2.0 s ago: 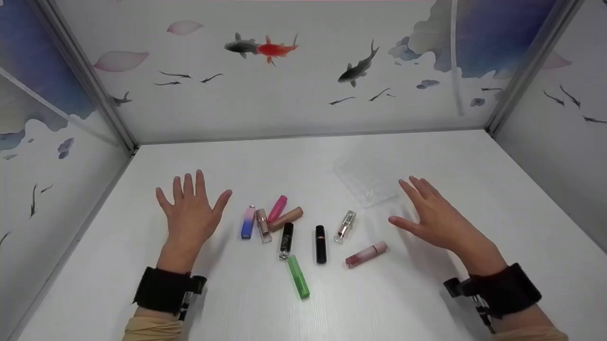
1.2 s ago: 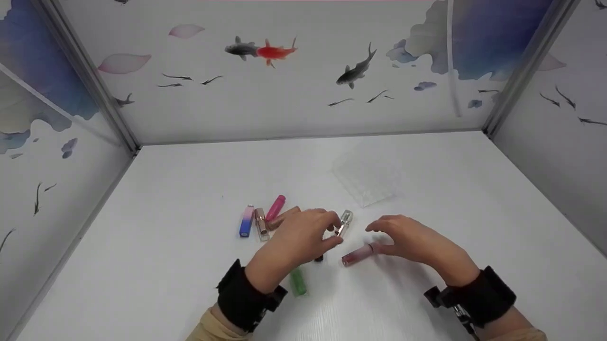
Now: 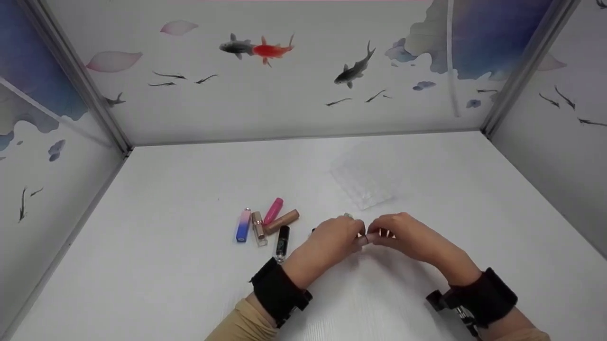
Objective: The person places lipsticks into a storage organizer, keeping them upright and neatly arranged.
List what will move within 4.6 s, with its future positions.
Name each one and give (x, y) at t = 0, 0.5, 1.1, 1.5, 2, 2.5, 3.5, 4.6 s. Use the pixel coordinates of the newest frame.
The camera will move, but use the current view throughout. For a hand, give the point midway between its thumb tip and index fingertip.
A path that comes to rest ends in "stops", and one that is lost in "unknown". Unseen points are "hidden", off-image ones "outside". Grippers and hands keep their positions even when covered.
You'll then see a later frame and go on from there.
dusty pink lip gloss tube: (363, 241) (368, 207) (364, 189) (365, 186) (366, 185) (367, 186) (367, 191) (366, 195)
left hand: (368, 240) (369, 210) (369, 179) (367, 175) (367, 180) (367, 183) unknown
right hand: (373, 241) (375, 205) (369, 176) (369, 171) (370, 175) (372, 177) (373, 181) (372, 184)

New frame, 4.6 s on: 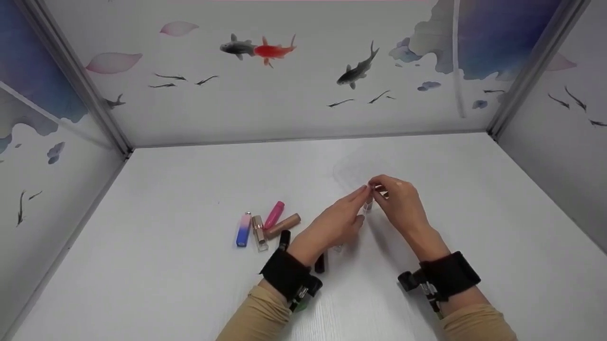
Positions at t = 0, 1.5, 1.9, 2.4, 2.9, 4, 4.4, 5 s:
clear and gold lipstick: (345, 239) (345, 239) (347, 234) (347, 236) (349, 239) (358, 215) (359, 197) (367, 186)
left hand: (369, 202) (347, 221) (345, 235) (347, 241) (347, 245) (355, 216) (356, 199) (370, 193)
right hand: (375, 188) (359, 219) (357, 228) (356, 234) (359, 236) (365, 213) (367, 192) (373, 176)

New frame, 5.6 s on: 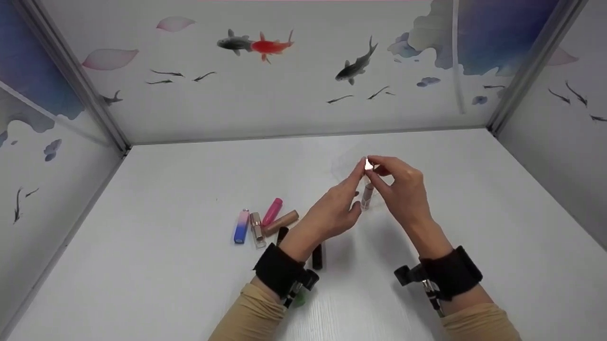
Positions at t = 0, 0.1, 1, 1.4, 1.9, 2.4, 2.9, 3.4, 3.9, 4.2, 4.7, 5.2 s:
clear and gold lipstick: (367, 172) (366, 171) (361, 172) (362, 175) (361, 177) (362, 180) (362, 183) (362, 186) stops
left hand: (365, 182) (363, 180) (358, 184) (359, 186) (359, 189) (360, 193) (361, 194) (360, 198) (360, 200) (359, 199) (349, 189) (330, 204)
right hand: (371, 167) (370, 166) (366, 167) (366, 170) (365, 172) (366, 176) (368, 176) (367, 178) (367, 181) (367, 181) (366, 178) (350, 184)

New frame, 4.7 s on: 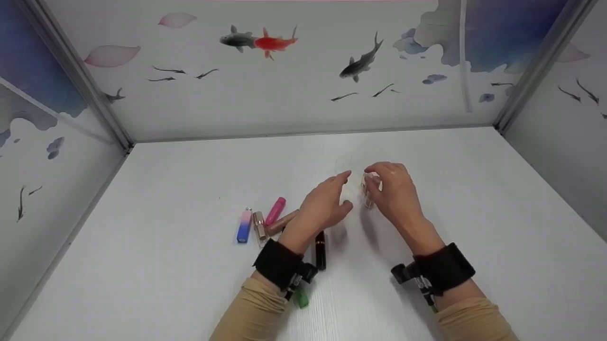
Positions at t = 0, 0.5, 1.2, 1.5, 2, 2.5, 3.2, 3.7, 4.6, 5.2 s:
black lipstick with gold band: (321, 250) (321, 250) (321, 250) (321, 250) (320, 251) (318, 249) (329, 221) (344, 198) (378, 178) (374, 170)
left hand: (354, 188) (334, 204) (317, 228) (318, 242) (321, 255) (318, 253) (331, 226) (344, 204) (378, 188) (369, 183)
right hand: (370, 177) (355, 184) (331, 219) (329, 231) (330, 236) (331, 239) (343, 210) (356, 191) (387, 167) (381, 163)

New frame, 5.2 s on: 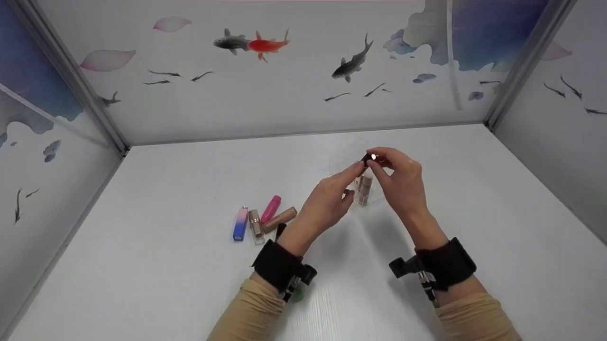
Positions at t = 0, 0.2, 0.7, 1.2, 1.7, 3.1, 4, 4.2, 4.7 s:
black lipstick with gold band: (364, 164) (359, 164) (354, 163) (352, 164) (353, 167) (353, 174) stops
left hand: (361, 178) (356, 177) (355, 175) (355, 176) (358, 180) (359, 186) stops
right hand: (372, 158) (369, 158) (364, 158) (360, 159) (361, 163) (359, 172) stops

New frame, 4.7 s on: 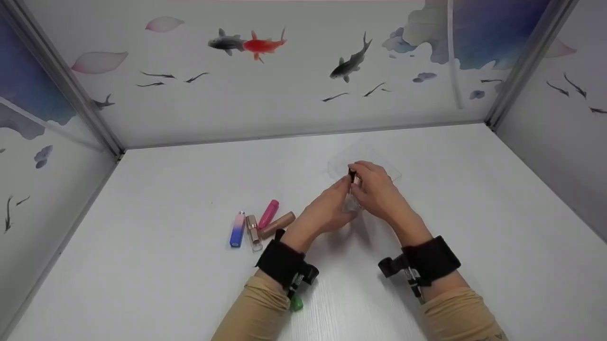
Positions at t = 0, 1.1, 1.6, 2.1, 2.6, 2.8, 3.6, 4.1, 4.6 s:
green lipstick: (296, 303) (296, 303) (296, 303) (292, 291) (295, 267) (299, 258) (323, 214) (339, 194) (359, 183)
left hand: (356, 194) (342, 215) (296, 251) (293, 270) (299, 255) (304, 250) (325, 203) (340, 185) (363, 175)
right hand: (354, 176) (345, 192) (321, 244) (308, 282) (312, 269) (316, 258) (335, 218) (343, 193) (363, 173)

